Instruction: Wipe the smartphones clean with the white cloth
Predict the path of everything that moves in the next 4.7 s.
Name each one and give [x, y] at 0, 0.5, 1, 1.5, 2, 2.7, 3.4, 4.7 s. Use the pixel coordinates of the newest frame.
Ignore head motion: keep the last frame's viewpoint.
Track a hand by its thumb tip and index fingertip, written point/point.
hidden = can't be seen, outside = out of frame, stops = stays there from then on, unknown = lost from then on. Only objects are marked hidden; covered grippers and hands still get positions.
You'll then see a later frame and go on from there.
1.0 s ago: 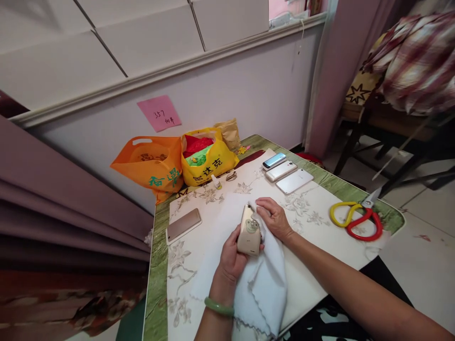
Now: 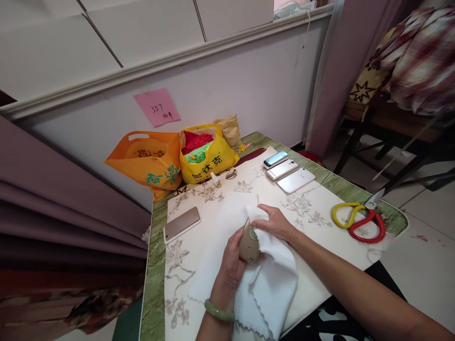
gold smartphone with ring holder: [250, 242] [239, 228] [236, 223] [234, 224] [239, 229] [244, 229] [247, 233] [244, 229]
left hand: [246, 230]/[250, 229] [229, 226]/[238, 219] [225, 227]/[234, 219] [223, 227]/[233, 218] [234, 227]/[240, 219] [240, 226]/[246, 221] [243, 227]/[250, 226] [233, 225]/[241, 220]
right hand: [252, 222]/[252, 215] [275, 201]/[262, 203] [242, 252]/[234, 241] [244, 235]/[238, 232] [249, 224]/[241, 216] [249, 228]/[246, 220] [249, 230]/[248, 224] [256, 212]/[258, 199]

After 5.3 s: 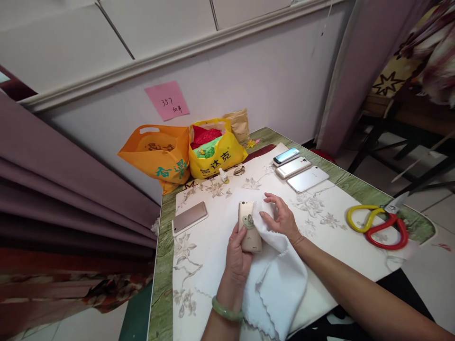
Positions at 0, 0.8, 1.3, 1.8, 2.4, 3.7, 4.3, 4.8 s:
gold smartphone with ring holder: [250, 226] [258, 236] [261, 240] [248, 225] [245, 223] [257, 239] [248, 223] [243, 231]
white cloth: [274, 275] [274, 279] [277, 281] [275, 278] [272, 285] [272, 284] [271, 276] [274, 281]
left hand: [247, 227]/[245, 216] [256, 230]/[260, 223] [260, 233]/[263, 223] [239, 223]/[243, 217] [228, 221]/[241, 214] [243, 225]/[261, 224] [253, 233]/[247, 216] [230, 223]/[243, 217]
right hand: [263, 213]/[266, 202] [261, 212]/[261, 211] [264, 210]/[267, 216] [261, 214]/[265, 202] [251, 246]/[241, 240] [264, 216]/[257, 210] [267, 210]/[265, 205] [258, 228]/[253, 223]

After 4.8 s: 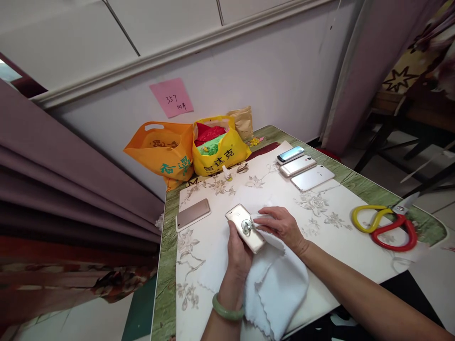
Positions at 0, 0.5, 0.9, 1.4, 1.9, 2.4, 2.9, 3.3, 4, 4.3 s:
gold smartphone with ring holder: [245, 228] [254, 236] [242, 230] [244, 230] [250, 233] [257, 247] [244, 232] [238, 226] [250, 232] [256, 239]
white cloth: [275, 278] [275, 282] [273, 279] [274, 279] [273, 280] [274, 283] stops
left hand: [232, 220]/[246, 214] [240, 220]/[260, 220] [242, 221]/[248, 219] [248, 222]/[252, 219] [237, 219]/[255, 218] [246, 221]/[265, 233] [226, 219]/[246, 215] [224, 222]/[244, 218] [240, 220]/[252, 218] [246, 222]/[268, 235]
right hand: [260, 225]/[255, 221] [260, 226]/[255, 221] [258, 238]/[251, 235] [255, 236]/[254, 230] [260, 225]/[254, 223] [259, 226]/[253, 223] [256, 233]/[252, 232] [248, 251]/[241, 248] [262, 223]/[255, 216] [265, 220]/[261, 209]

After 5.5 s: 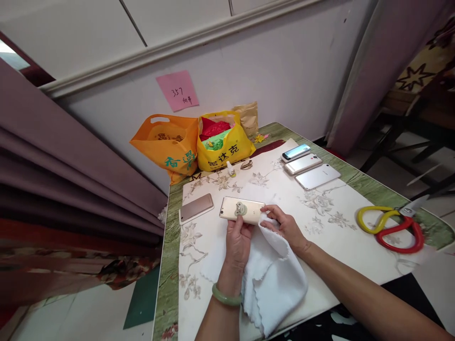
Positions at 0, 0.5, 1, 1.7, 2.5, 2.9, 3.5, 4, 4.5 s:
gold smartphone with ring holder: [242, 210] [249, 221] [251, 225] [257, 228] [247, 216] [254, 219] [253, 218] [249, 217] [263, 224]
left hand: [242, 215]/[237, 205] [242, 215]/[246, 215] [240, 215]/[249, 218] [252, 219]/[257, 216] [247, 219]/[247, 213] [255, 222]/[255, 222] [253, 220]/[255, 221] [247, 216]/[250, 216] [258, 218]/[262, 223]
right hand: [263, 221]/[264, 212] [276, 211]/[278, 205] [261, 226]/[259, 224] [264, 218]/[266, 205] [259, 222]/[263, 217] [267, 214]/[272, 226] [268, 212]/[272, 224] [259, 221]/[268, 228] [271, 210]/[270, 220]

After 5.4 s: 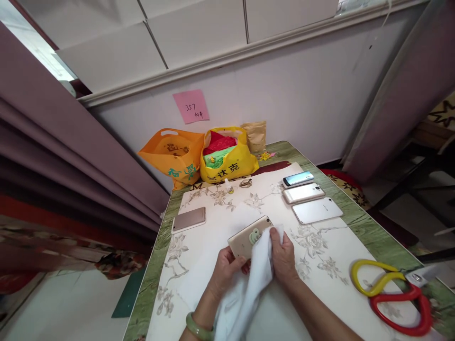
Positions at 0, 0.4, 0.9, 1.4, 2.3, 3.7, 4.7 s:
gold smartphone with ring holder: [251, 239] [239, 233] [241, 244] [236, 244] [243, 248] stops
white cloth: [250, 284] [247, 298] [247, 305] [246, 311] [246, 311] [245, 307] [242, 306]
left hand: [243, 256]/[246, 255] [230, 241]/[233, 244] [236, 248]/[240, 242] [229, 243]/[234, 238] [246, 262]/[248, 250] [238, 257]/[242, 247] [234, 250]/[236, 247]
right hand: [272, 229]/[268, 234] [255, 243]/[257, 246] [261, 241]/[263, 249] [250, 252]/[255, 257] [253, 248]/[257, 255] [265, 238]/[263, 235] [267, 238]/[265, 250]

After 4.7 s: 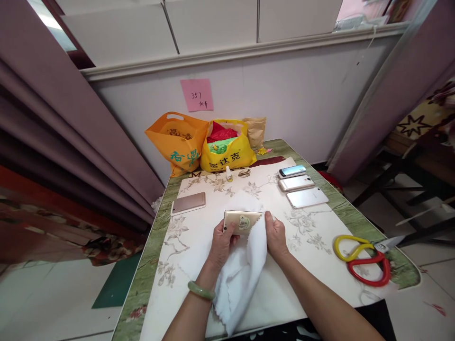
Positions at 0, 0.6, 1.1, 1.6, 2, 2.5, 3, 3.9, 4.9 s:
gold smartphone with ring holder: [242, 223] [235, 219] [236, 219] [235, 221] [236, 228] [231, 221] [243, 231] [233, 223] [244, 229]
white cloth: [242, 271] [244, 275] [245, 275] [251, 273] [248, 270] [248, 277] stops
left hand: [236, 223]/[236, 223] [227, 219]/[228, 217] [238, 227]/[234, 215] [233, 222]/[232, 214] [232, 224]/[234, 216] [229, 221]/[229, 213] [240, 228]/[244, 221] [231, 220]/[232, 217] [242, 227]/[244, 225]
right hand: [266, 214]/[262, 226] [254, 224]/[258, 231] [249, 228]/[256, 235] [279, 218]/[265, 219] [272, 215]/[269, 216] [247, 233]/[248, 227] [252, 225]/[254, 230] [246, 232]/[252, 237] [251, 224]/[253, 227]

